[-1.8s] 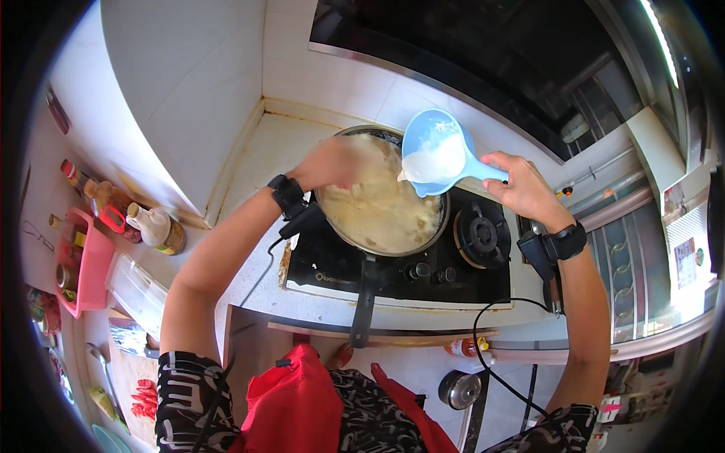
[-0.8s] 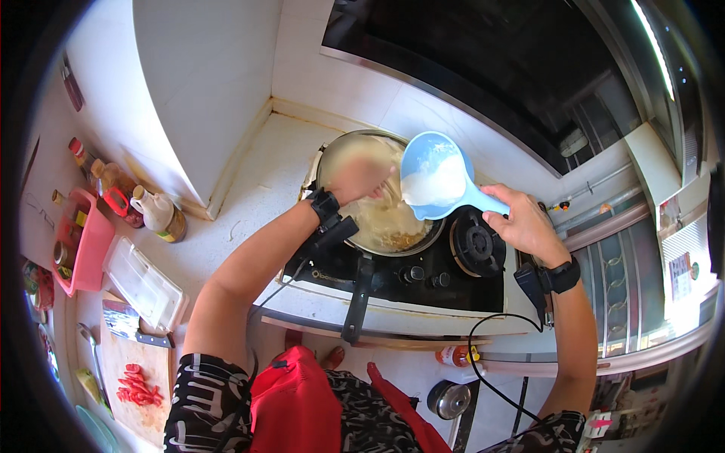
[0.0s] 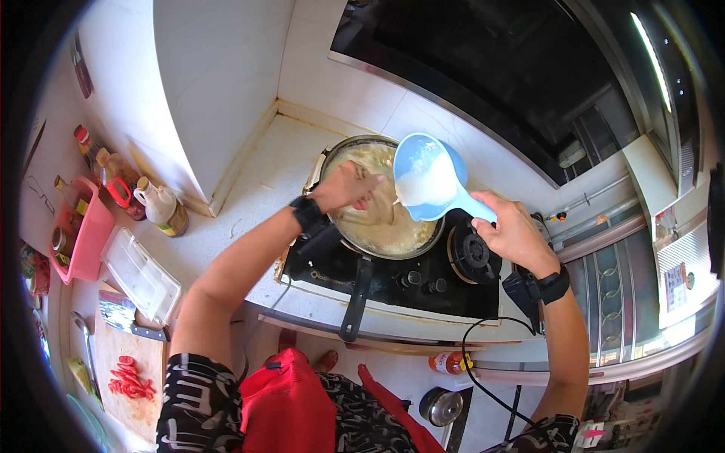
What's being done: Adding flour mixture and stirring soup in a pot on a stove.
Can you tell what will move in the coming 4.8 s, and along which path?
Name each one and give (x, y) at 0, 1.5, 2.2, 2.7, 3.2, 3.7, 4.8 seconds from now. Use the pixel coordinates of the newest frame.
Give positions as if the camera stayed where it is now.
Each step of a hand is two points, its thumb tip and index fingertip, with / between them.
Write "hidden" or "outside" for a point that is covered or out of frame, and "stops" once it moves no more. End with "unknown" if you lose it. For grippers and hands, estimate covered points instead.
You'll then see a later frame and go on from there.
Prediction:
pair of wooden chopsticks: (373, 193) (368, 176) (375, 187) (383, 192) hidden hidden (330, 135)
left hand: (379, 174)/(368, 190) (372, 152)/(361, 168) (385, 170)/(372, 186) (390, 174)/(380, 188) (373, 171)/(362, 182) (376, 166)/(364, 176) (321, 110)/(336, 127)
right hand: (479, 221)/(477, 197) (475, 219)/(470, 194) (472, 235)/(468, 207) (477, 239)/(464, 211) (478, 245)/(466, 215) (472, 247)/(460, 217) (481, 246)/(482, 213)

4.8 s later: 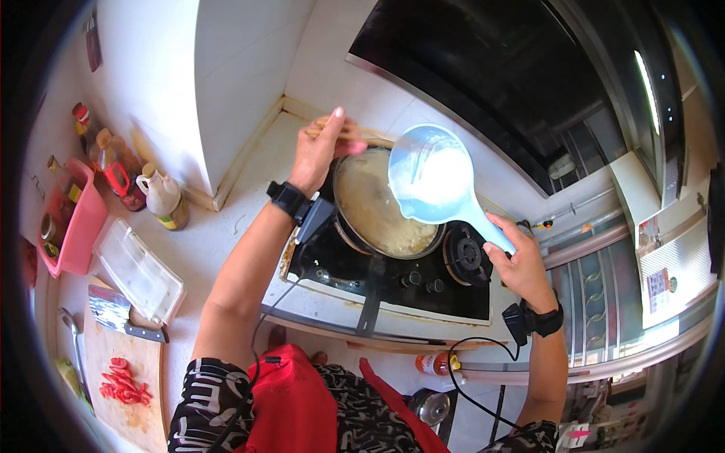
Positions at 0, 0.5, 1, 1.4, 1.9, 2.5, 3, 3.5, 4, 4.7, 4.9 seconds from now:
light blue plastic scoop: (434, 177) (423, 175) (426, 168) (428, 170) (441, 172) (448, 175) (440, 179) (435, 179) (444, 173) (459, 163) (459, 163)
pair of wooden chopsticks: (349, 135) (416, 165) (416, 183) (410, 194) (415, 203) (367, 136) (373, 162) (376, 142) (360, 166) (403, 211) (403, 204)
left hand: (344, 109)/(354, 128) (414, 161)/(416, 162) (424, 186)/(421, 185) (409, 202)/(412, 199) (405, 247)/(402, 231) (330, 115)/(345, 125) (341, 131)/(352, 147) (343, 120)/(356, 134) (322, 145)/(338, 156) (380, 253)/(390, 229) (376, 255)/(389, 230)
right hand: (490, 245)/(491, 215) (473, 247)/(473, 216) (460, 252)/(463, 219) (457, 258)/(459, 224) (470, 260)/(477, 226) (483, 272)/(492, 237) (481, 276)/(490, 240) (475, 276)/(483, 241) (477, 274)/(487, 239) (487, 274)/(502, 240) (489, 270)/(503, 237)

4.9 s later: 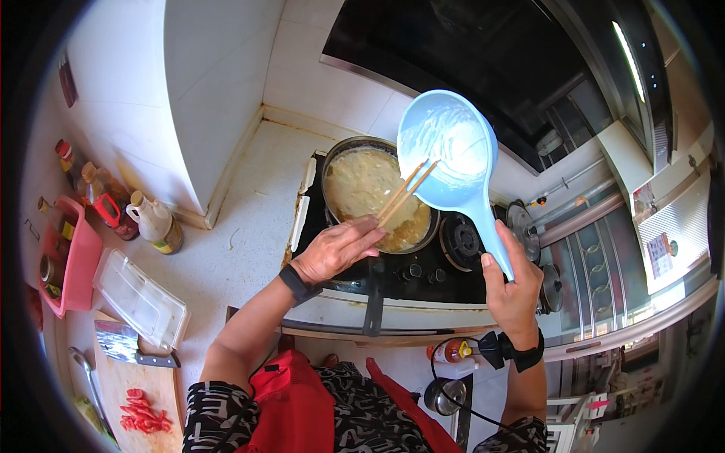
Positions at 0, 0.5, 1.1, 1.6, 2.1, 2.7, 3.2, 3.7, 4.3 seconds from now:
light blue plastic scoop: (449, 154) (434, 170) (435, 170) (442, 184) (458, 190) (455, 190) (448, 190) (458, 183) (205, 440)
pair of wooden chopsticks: (397, 200) (343, 153) (347, 174) (330, 167) (351, 187) (370, 183) (377, 183) (330, 228) hidden
left hand: (376, 254)/(386, 229) (297, 141)/(317, 147) (310, 150)/(322, 162) (331, 145)/(324, 156) (358, 160)/(346, 175) (378, 166)/(365, 178) (388, 170)/(376, 178) (322, 220)/(324, 212) unknown
right hand: (489, 258)/(500, 224) (479, 266)/(487, 231) (473, 269)/(483, 235) (460, 261)/(470, 233) (470, 264)/(483, 238) (466, 262)/(478, 237) (459, 261)/(471, 236) (468, 260)/(478, 240) outside/(307, 439)

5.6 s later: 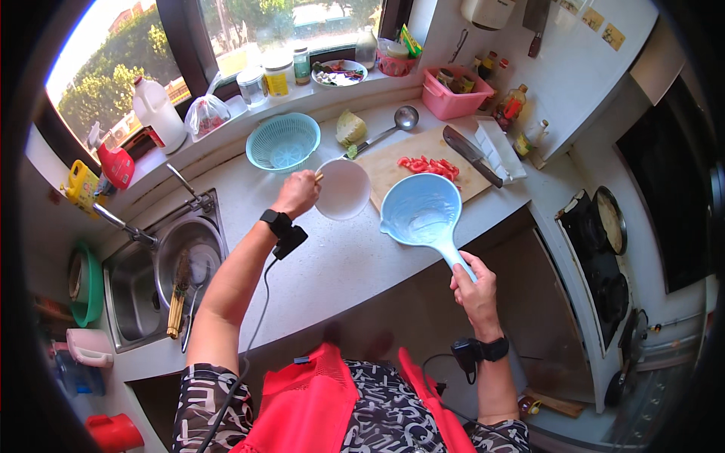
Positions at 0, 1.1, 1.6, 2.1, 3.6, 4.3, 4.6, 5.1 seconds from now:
light blue plastic scoop: (423, 212) (373, 217) (371, 216) (378, 220) (431, 213) (526, 233) (566, 243) (615, 220)
pair of wooden chopsticks: (317, 178) (280, 180) (278, 176) (296, 163) (291, 195) (529, 234) (569, 246) (609, 230)
small white bowl: (341, 189) (356, 172) (356, 170) (325, 166) (309, 185) stops
left hand: (316, 183)/(311, 186) (328, 157)/(324, 158) (328, 157)/(327, 151) (297, 169)/(297, 177) (237, 154)/(263, 159) (532, 232)/(526, 235) (566, 257)/(564, 252) (605, 236)/(607, 230)
right hand: (456, 264)/(454, 255) (414, 260)/(409, 250) (413, 260)/(408, 250) (421, 270)/(417, 259) (474, 282)/(467, 269) (531, 310)/(530, 293) (555, 313)/(562, 300) (602, 279)/(609, 271)

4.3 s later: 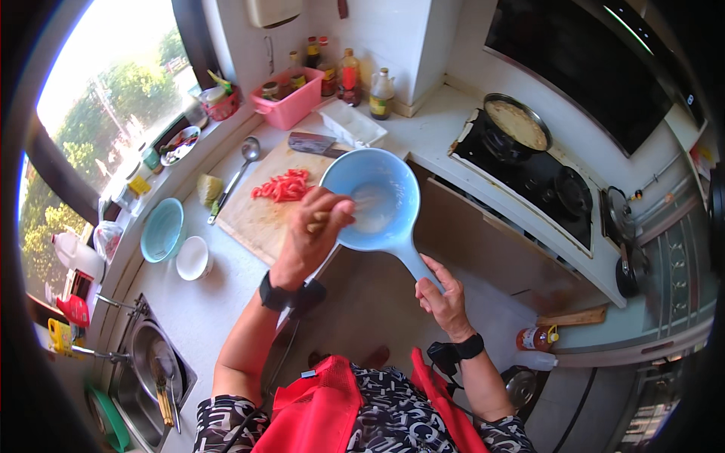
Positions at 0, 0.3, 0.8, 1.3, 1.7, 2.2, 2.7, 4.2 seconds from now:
light blue plastic scoop: (373, 202) (442, 181) (505, 121) (529, 115) (539, 108) (538, 121) (536, 118) (512, 115)
pair of wooden chopsticks: (349, 208) (414, 192) (487, 137) (493, 95) (514, 96) (513, 92) (501, 94) (511, 80)
left hand: (345, 207)/(350, 210) (414, 208)/(411, 203) (484, 147)/(484, 140) (492, 83)/(489, 93) (514, 86)/(510, 94) (511, 76)/(506, 85) (499, 75)/(497, 88) (517, 75)/(511, 76)
right hand: (422, 280)/(420, 259) (468, 265)/(473, 244) (520, 193)/(527, 179) (569, 148)/(564, 146) (577, 138)/(570, 136) (580, 127)/(572, 128) (575, 102)/(570, 107) (552, 150)/(541, 145)

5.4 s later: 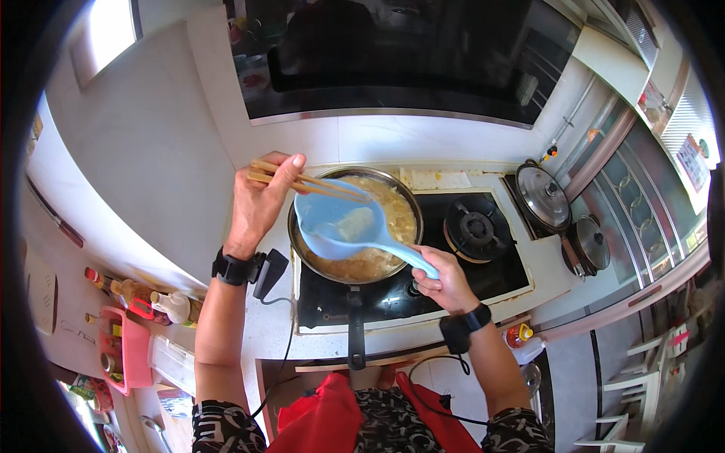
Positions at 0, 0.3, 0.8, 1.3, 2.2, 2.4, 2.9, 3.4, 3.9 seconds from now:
light blue plastic scoop: (343, 221) (342, 219) (356, 215) (361, 229) (361, 236) (361, 239) (368, 238) (369, 233) (373, 215)
pair of wooden chopsticks: (312, 185) (294, 196) (283, 207) (281, 217) (303, 220) (321, 231) (342, 233) (322, 241) (283, 200)
left hand: (295, 157)/(295, 173) (276, 175)/(279, 188) (267, 187)/(272, 197) (266, 189)/(270, 206) (290, 201)/(295, 211) (308, 207)/(310, 213) (350, 236)/(347, 229) (345, 230)/(341, 226) (265, 183)/(276, 190)
right hand: (430, 252)/(411, 249) (427, 246)/(408, 244) (436, 223)/(418, 226) (442, 212)/(428, 218) (438, 194)/(425, 204) (438, 199)/(426, 210) (439, 204)/(427, 214) (452, 202)/(439, 211) (459, 224)/(439, 228)

